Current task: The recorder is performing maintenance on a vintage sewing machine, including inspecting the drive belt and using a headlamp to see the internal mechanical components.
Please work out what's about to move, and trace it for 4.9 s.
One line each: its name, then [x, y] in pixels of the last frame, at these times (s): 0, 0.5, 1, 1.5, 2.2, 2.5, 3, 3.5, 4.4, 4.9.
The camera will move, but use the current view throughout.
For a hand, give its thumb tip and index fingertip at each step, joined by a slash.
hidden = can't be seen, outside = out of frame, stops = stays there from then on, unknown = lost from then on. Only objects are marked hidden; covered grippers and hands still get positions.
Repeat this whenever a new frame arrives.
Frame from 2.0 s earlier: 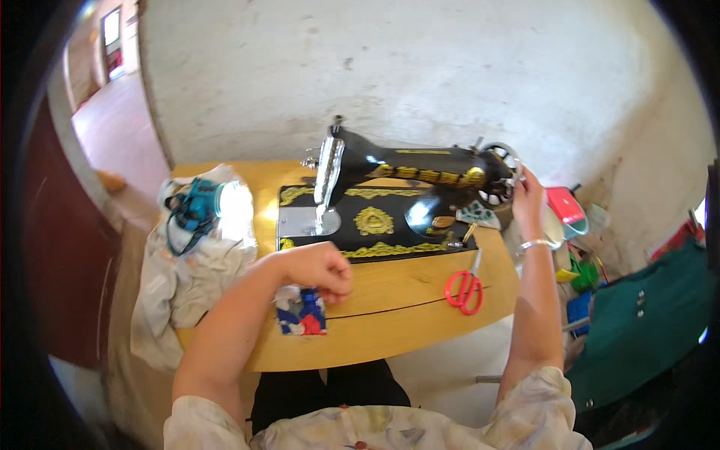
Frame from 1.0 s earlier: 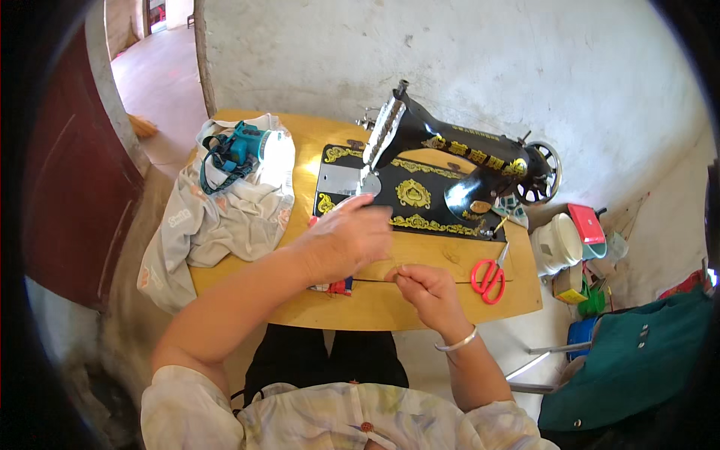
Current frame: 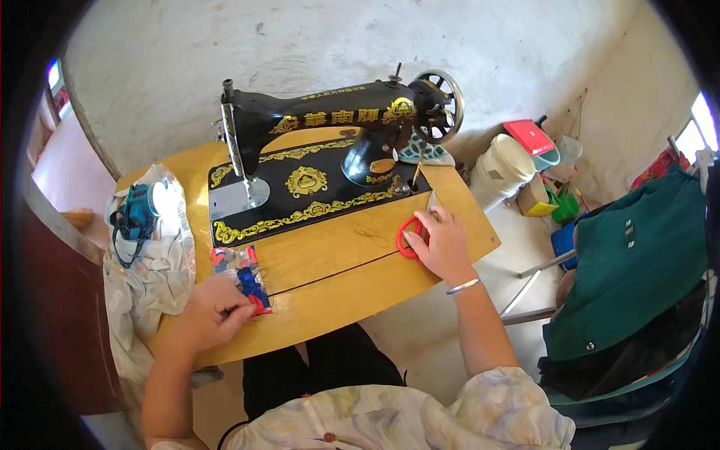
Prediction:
red-handled scissors: [415, 231] [447, 239] stops
left hand: [248, 310]/[243, 309] [295, 371]/[289, 371] [242, 297]/[238, 298] [248, 259]/[252, 253] [181, 389]/[161, 382] [161, 429]/[147, 424] [221, 275]/[217, 269] [209, 353]/[199, 341] [178, 363]/[167, 353] [214, 381]/[214, 378]
right hand: [416, 232]/[426, 212] [427, 165]/[425, 157] [431, 163]/[425, 166] [434, 152]/[428, 158] [434, 160]/[429, 167] [431, 160]/[426, 166] [424, 167]/[422, 166] [429, 172]/[425, 163] [421, 153]/[421, 140] [399, 76]/[405, 64]

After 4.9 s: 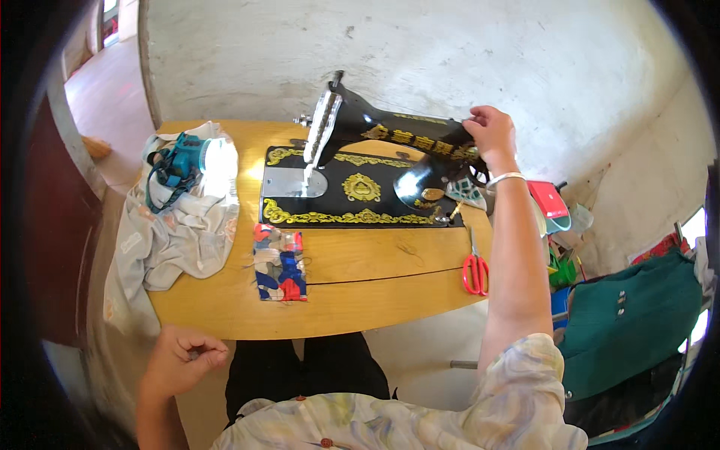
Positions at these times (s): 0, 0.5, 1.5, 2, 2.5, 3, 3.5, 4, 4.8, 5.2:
small bobbin of black thread: [472, 118] hidden hidden hidden hidden hidden hidden hidden [379, 236] [373, 270]
left hand: [222, 357]/[222, 354] [180, 330]/[181, 326] [144, 196]/[144, 196] [235, 241]/[235, 237] [448, 106]/[442, 93] [285, 349]/[275, 348] [318, 130]/[321, 123] [312, 128]/[316, 119] [297, 151]/[300, 138] [356, 278]/[359, 283]
right hand: [466, 120]/[472, 110] [496, 99]/[497, 95] [525, 68]/[522, 62] [598, 72]/[594, 68] [686, 190]/[687, 183] [646, 219]/[644, 213] [484, 232]/[478, 227] [464, 246]/[457, 240] [380, 247]/[375, 221] [374, 281]/[377, 260]

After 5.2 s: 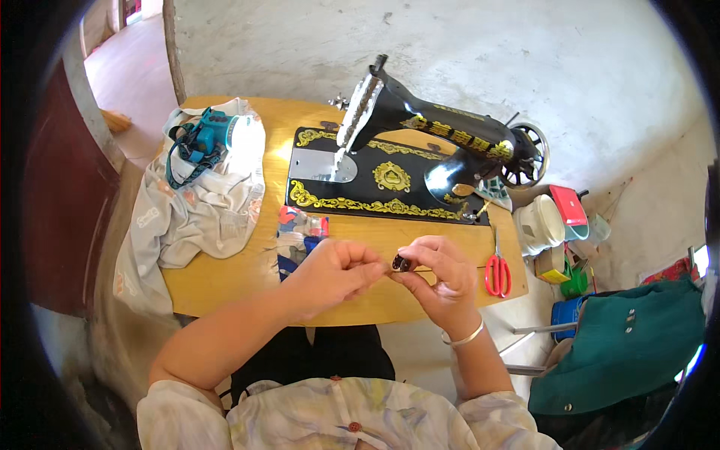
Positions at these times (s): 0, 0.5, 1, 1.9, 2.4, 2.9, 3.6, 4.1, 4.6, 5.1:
small bobbin of black thread: [402, 263] [401, 299] [404, 301] [431, 309] [431, 288] [455, 234] [474, 215] stops
left hand: [383, 270]/[385, 274] [385, 307]/[383, 309] [381, 314]/[383, 311] [391, 341]/[392, 337] [392, 363]/[393, 362] [60, 249]/[69, 239] [238, 188]/[243, 171] [213, 202]/[223, 181] [535, 121]/[550, 101] [539, 150]/[528, 127]
right hand: [400, 274]/[407, 253] [405, 308]/[417, 286] [412, 314]/[413, 291] [437, 319]/[441, 303] [439, 305]/[446, 284] [458, 241]/[461, 229] [439, 331]/[440, 324] [427, 312]/[421, 313] [414, 282]/[423, 273] [392, 286]/[399, 275]

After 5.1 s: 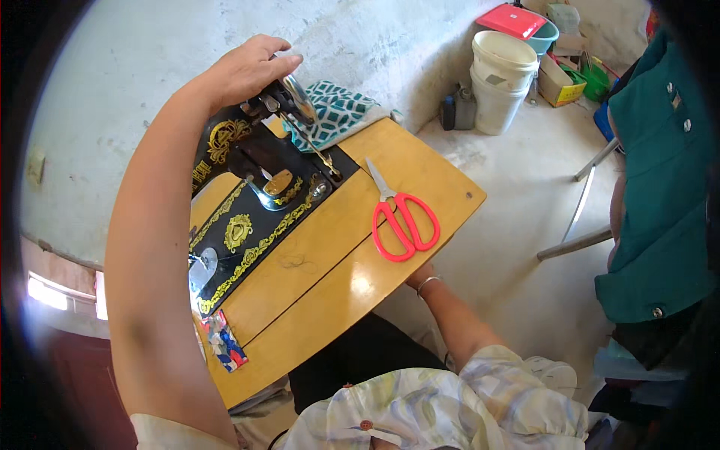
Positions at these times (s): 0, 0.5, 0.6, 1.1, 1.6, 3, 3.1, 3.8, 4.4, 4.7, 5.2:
spoked sewing machine handwheel: [292, 99] [305, 92] [284, 93] stops
thin brown drive belt: hidden hidden hidden hidden hidden hidden hidden hidden [412, 267] [424, 290] [416, 270]
left hand: [295, 58]/[284, 46] [321, 83]/[326, 44] [283, 65]/[281, 43] [304, 57]/[309, 22] [317, 176]/[336, 137] [372, 302]/[360, 239] unknown
right hand: [396, 262]/[396, 247] [396, 263]/[395, 253] [390, 263]/[390, 250] [385, 260]/[396, 248] [382, 262]/[406, 247] [395, 256]/[393, 256] [396, 258]/[395, 260] [402, 263]/[402, 267] [415, 274]/[416, 276] [432, 299]/[433, 296] [421, 285]/[422, 285]

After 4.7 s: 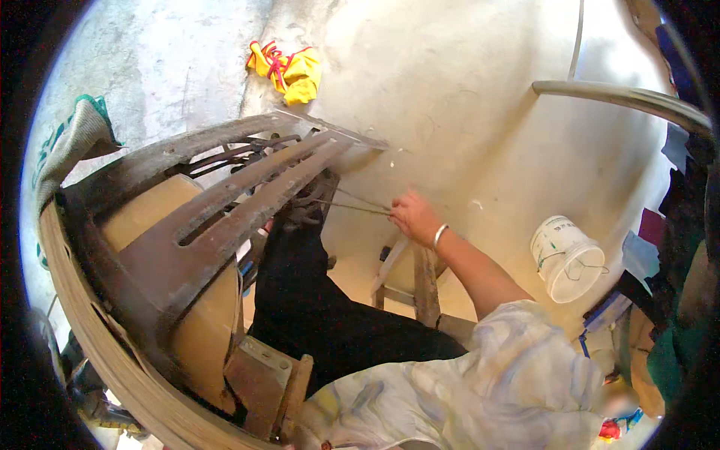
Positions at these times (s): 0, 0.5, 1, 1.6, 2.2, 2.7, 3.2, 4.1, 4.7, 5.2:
thin brown drive belt: [377, 208] [337, 233] [370, 203] [333, 202] [360, 183] [343, 172] hidden hidden hidden hidden
right hand: [393, 217]/[393, 212] [356, 252]/[358, 248] [388, 220]/[390, 215] [345, 190]/[355, 196] [381, 180]/[386, 171] [351, 178]/[354, 175] [312, 177]/[317, 174] [196, 142]/[198, 142] [190, 165]/[198, 164] [189, 143]/[192, 145]

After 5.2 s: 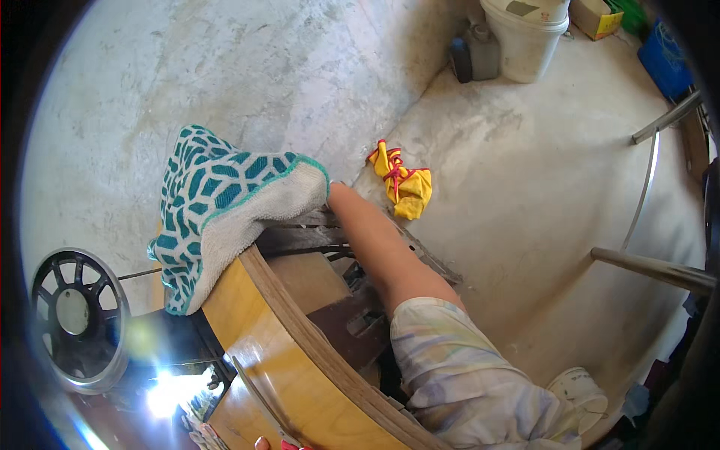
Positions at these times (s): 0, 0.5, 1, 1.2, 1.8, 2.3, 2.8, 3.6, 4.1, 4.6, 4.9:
thin brown drive belt: hidden [349, 175] [390, 188] [390, 184] [385, 186] [385, 190] [384, 189] [385, 191] [381, 209] [374, 187] [372, 188]
right hand: [305, 207]/[305, 210] [362, 160]/[361, 159] [416, 184]/[408, 184] [415, 183]/[404, 178] [408, 186]/[403, 179] [406, 183]/[399, 180] [405, 188]/[397, 178] [405, 185]/[399, 181] [399, 181]/[393, 180] [389, 189]/[383, 176] [383, 194]/[382, 178]

